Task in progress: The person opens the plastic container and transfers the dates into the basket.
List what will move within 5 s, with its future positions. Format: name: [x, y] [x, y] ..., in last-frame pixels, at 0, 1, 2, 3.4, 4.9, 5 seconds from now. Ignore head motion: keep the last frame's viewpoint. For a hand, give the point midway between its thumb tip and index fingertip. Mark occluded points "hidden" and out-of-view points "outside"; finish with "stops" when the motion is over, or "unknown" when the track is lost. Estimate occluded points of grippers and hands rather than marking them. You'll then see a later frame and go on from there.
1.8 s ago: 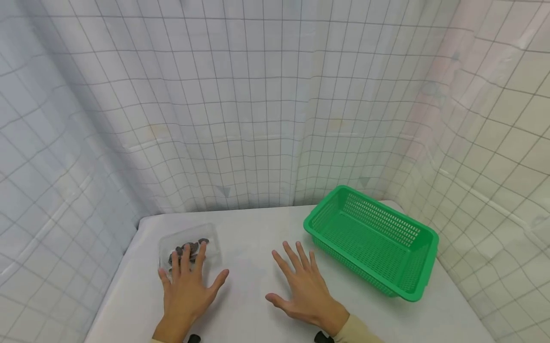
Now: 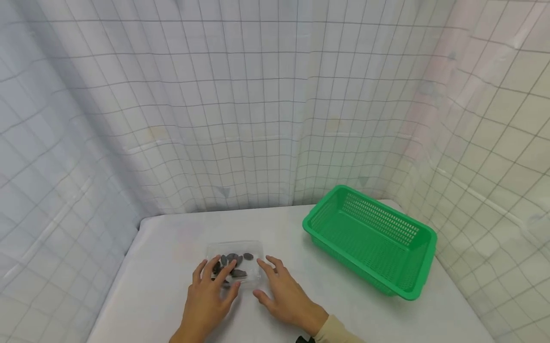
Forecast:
clear plastic clamshell container: [235, 265] [266, 273] [277, 275] stops
dark brown date: [239, 273] [270, 281] hidden hidden hidden hidden
left hand: [228, 272] [250, 284] [278, 292] [297, 297] [297, 290] [297, 290]
right hand: [247, 274] [278, 279] [297, 285] stops

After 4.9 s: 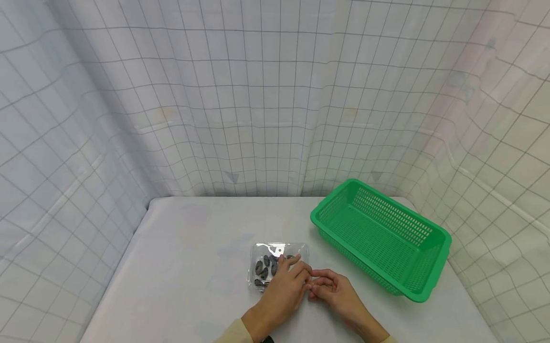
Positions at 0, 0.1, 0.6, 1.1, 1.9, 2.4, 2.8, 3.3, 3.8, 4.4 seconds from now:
left hand: [301, 282] [301, 282] [301, 277] [298, 282] [272, 277] [263, 275] [261, 274] [254, 260] [239, 241] [251, 268]

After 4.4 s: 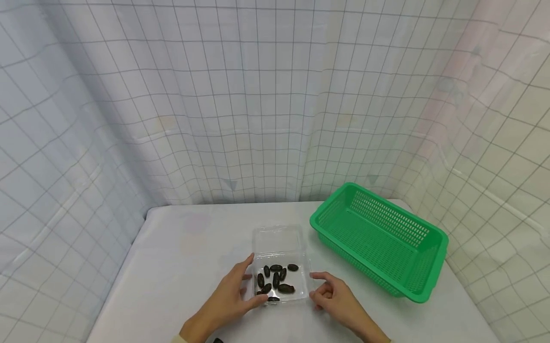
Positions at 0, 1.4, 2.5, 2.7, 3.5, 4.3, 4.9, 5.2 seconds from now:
dark brown date: [286, 288] [283, 288] [281, 283] [281, 277] [301, 239] [345, 212] [354, 213] [353, 221]
right hand: [301, 285] [272, 286] [273, 284] [273, 278] [291, 241] [335, 214] [345, 214] [346, 210]

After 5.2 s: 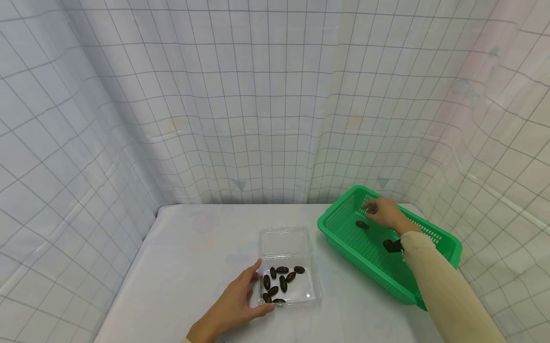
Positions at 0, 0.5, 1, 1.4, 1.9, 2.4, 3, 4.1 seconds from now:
right hand: [355, 213] [345, 211] [322, 224] [295, 248] [278, 274] [273, 282] [274, 288] [273, 287]

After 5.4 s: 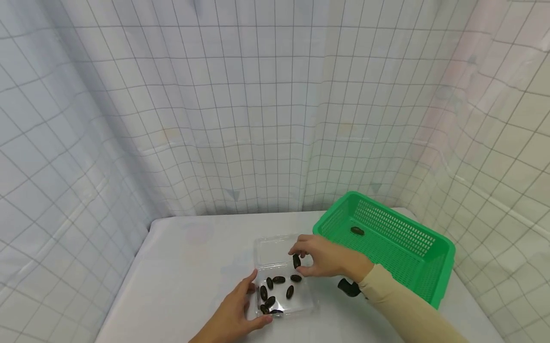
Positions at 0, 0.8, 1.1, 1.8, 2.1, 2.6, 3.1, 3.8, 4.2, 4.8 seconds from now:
dark brown date: [297, 261] [325, 235] [334, 228] [348, 225] [349, 225] [345, 239] stops
right hand: [285, 263] [313, 237] [324, 230] [336, 227] [338, 226] [338, 225] [331, 228] [308, 239] [291, 256] [276, 283]

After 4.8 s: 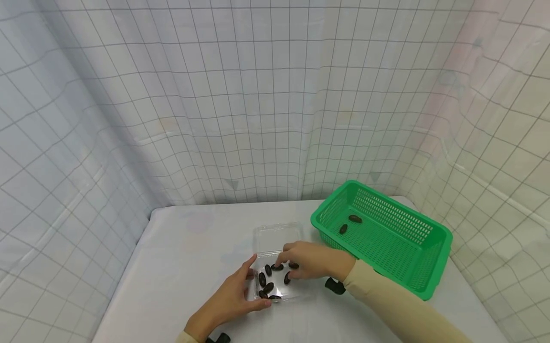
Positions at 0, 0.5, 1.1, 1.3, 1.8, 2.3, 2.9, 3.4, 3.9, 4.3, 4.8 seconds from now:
dark brown date: [287, 278] [288, 278] [285, 283] [284, 283] [284, 283] [285, 278] [292, 263] [301, 250] [313, 232] [323, 222] [331, 217]
right hand: [274, 272] [276, 282] [276, 285] [276, 285] [276, 285] [276, 279] [283, 265] [292, 253] [305, 235] [314, 226] [321, 220]

